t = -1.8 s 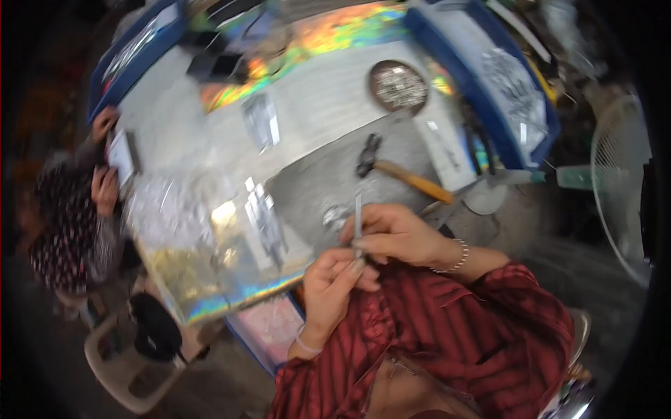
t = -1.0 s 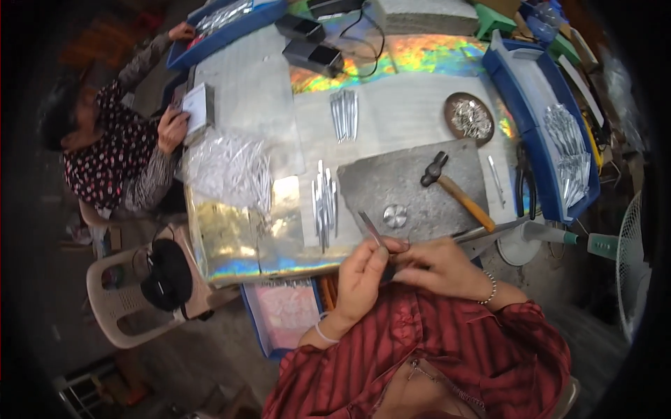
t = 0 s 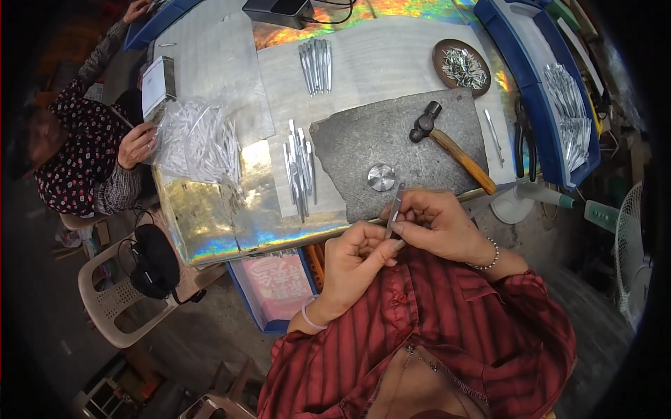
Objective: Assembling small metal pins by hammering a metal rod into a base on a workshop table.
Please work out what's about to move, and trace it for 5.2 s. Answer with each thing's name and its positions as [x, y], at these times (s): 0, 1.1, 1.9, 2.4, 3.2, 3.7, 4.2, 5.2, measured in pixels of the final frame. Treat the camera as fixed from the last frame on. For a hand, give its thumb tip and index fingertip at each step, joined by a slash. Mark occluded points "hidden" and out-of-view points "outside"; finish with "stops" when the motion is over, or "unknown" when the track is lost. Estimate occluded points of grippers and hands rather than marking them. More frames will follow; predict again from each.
slender tapered silver metal rod: [393, 215] [395, 229] [393, 232] [396, 232] [393, 230] [390, 233] [392, 230] [396, 232]
left hand: [391, 242]/[391, 237] [392, 254]/[388, 256] [390, 256]/[388, 257] stops
right hand: [399, 225]/[396, 218] [398, 245]/[401, 239] [396, 247]/[400, 245] [398, 249]/[395, 242] [394, 244]/[397, 243] [393, 242]/[398, 243] [394, 245]/[400, 243] [397, 242]/[400, 238]

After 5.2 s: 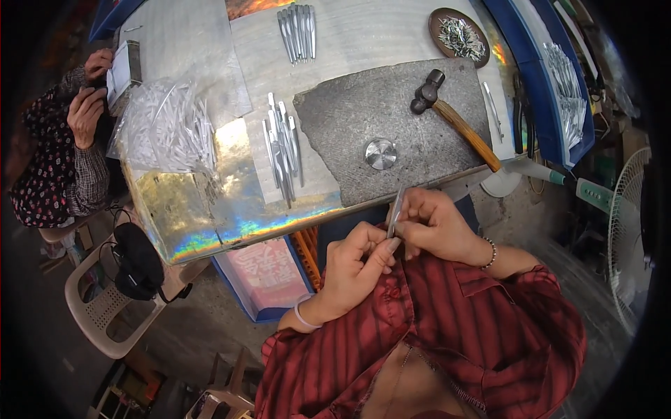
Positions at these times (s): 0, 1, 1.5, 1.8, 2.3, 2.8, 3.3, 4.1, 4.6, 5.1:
slender tapered silver metal rod: [395, 214] [389, 227] [388, 225] [390, 221] stops
left hand: [391, 241]/[386, 246] [388, 257]/[397, 248] [385, 258]/[393, 253] [384, 254]/[388, 249] [385, 255]/[388, 250] [386, 256]/[390, 250] [390, 260]/[390, 252] [382, 258]/[384, 257] stops
right hand: [398, 225]/[401, 221] [389, 240]/[386, 235] [390, 246]/[382, 233] [391, 243]/[382, 219] [396, 246]/[385, 217] [398, 250]/[383, 217] [398, 251]/[388, 219] [404, 242]/[396, 225] [391, 241]/[393, 240] [389, 247]/[386, 239]

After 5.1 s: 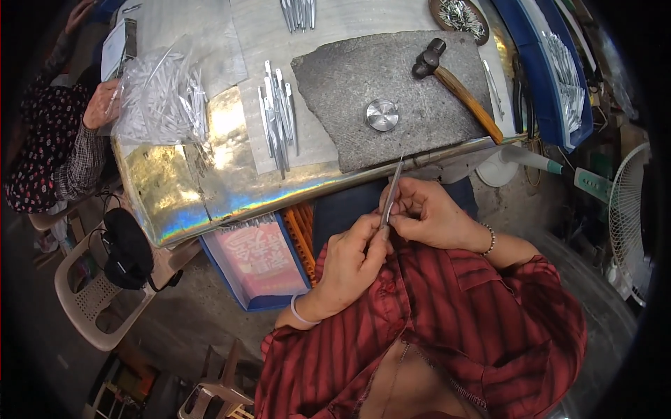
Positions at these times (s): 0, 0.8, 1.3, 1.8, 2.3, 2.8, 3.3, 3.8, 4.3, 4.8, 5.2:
slender tapered silver metal rod: [392, 193] [391, 194] [394, 197] [398, 199] [390, 197] [389, 197] [392, 197] [387, 197] [389, 199] [391, 201] [388, 212]
left hand: [383, 231]/[387, 227] [381, 231]/[385, 225] [383, 237]/[386, 227] [383, 234]/[386, 229] [382, 234]/[385, 228] [380, 237]/[380, 229] [380, 236]/[381, 228] [376, 237]/[378, 232] [376, 233]/[380, 229] [380, 237]/[385, 236] [381, 247]/[385, 249]
right hand: [390, 220]/[387, 211] [392, 223]/[382, 207] [393, 223]/[388, 209] [394, 212]/[389, 209] [391, 211]/[383, 209] [388, 212]/[382, 209] [391, 213]/[385, 209] [385, 223]/[381, 210] [385, 225]/[381, 213] [390, 224]/[386, 219] [385, 239]/[381, 231]

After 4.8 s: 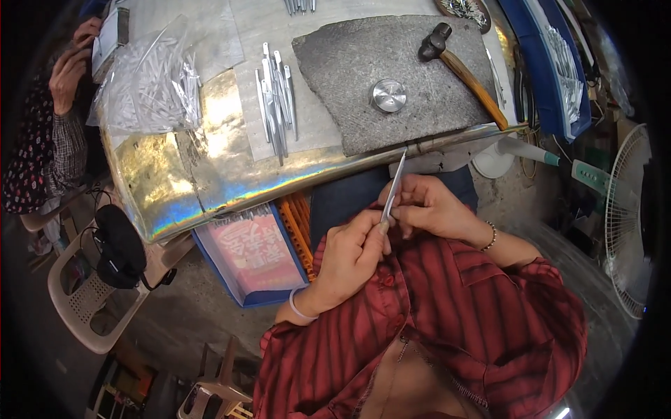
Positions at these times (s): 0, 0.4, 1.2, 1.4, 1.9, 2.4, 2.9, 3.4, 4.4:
slender tapered silver metal rod: [394, 189] [391, 199] [398, 214] [392, 212] [384, 206] [365, 209] [375, 207] [376, 208] [377, 214]
left hand: [384, 225]/[389, 225] [384, 236]/[389, 239] [385, 246]/[388, 240] [382, 245]/[384, 242] [374, 238]/[385, 239] [373, 224]/[373, 206] [374, 227]/[383, 223] [375, 234]/[381, 234] [373, 237]/[375, 242]
right hand: [393, 212]/[390, 207] [389, 228]/[385, 220] [394, 235]/[390, 229] [390, 231]/[387, 227] [405, 210]/[405, 195] [379, 230]/[379, 235] [375, 202]/[371, 205] [379, 220]/[373, 210] [380, 225]/[372, 211]

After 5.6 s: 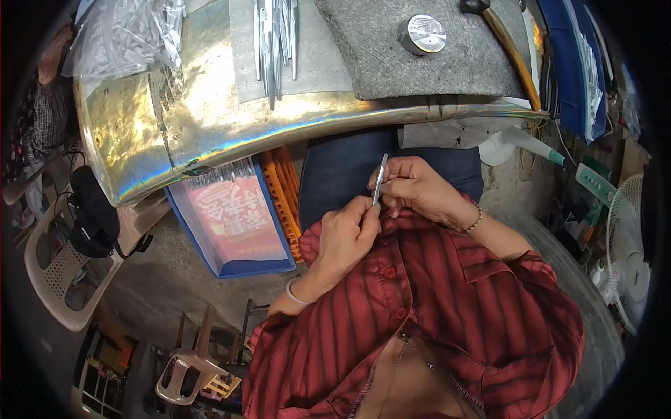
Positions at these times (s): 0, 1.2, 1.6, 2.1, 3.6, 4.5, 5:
slender tapered silver metal rod: [379, 183] [377, 180] [379, 180] [377, 183] [354, 184] [324, 200] [342, 184]
left hand: [373, 208]/[374, 210] [374, 207]/[381, 211] [376, 207]/[381, 211] [374, 206]/[374, 211] [351, 180]/[349, 176] [298, 230]/[300, 216] [328, 225]/[338, 211]
right hand: [386, 188]/[375, 184] [383, 193]/[376, 188] [381, 195]/[379, 194] [378, 196]/[373, 196] [365, 203]/[370, 196] [364, 187]/[341, 173] [359, 173]/[341, 130]

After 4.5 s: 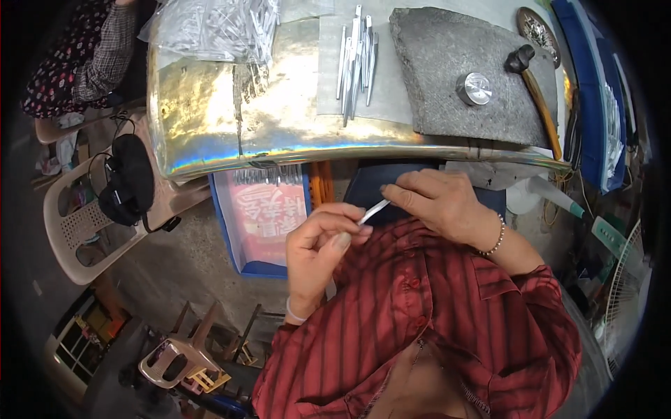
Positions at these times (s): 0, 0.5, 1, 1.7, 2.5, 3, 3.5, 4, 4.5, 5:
slender tapered silver metal rod: [374, 209] [389, 201] [395, 196] [393, 194] [389, 195] [394, 195] [396, 197] stops
left hand: [347, 230]/[353, 219] [371, 233]/[381, 224] [392, 232]/[397, 224] [391, 229]/[395, 226] [391, 231]/[395, 231] [393, 230]/[398, 232] stops
right hand: [408, 206]/[392, 190] [407, 193]/[401, 154] [395, 216]/[385, 201] [395, 219]/[393, 203] [404, 216]/[397, 204] [398, 221]/[394, 216] [398, 223]/[397, 218] [396, 219]/[399, 215] [398, 213]/[400, 212] [400, 215]/[397, 215]

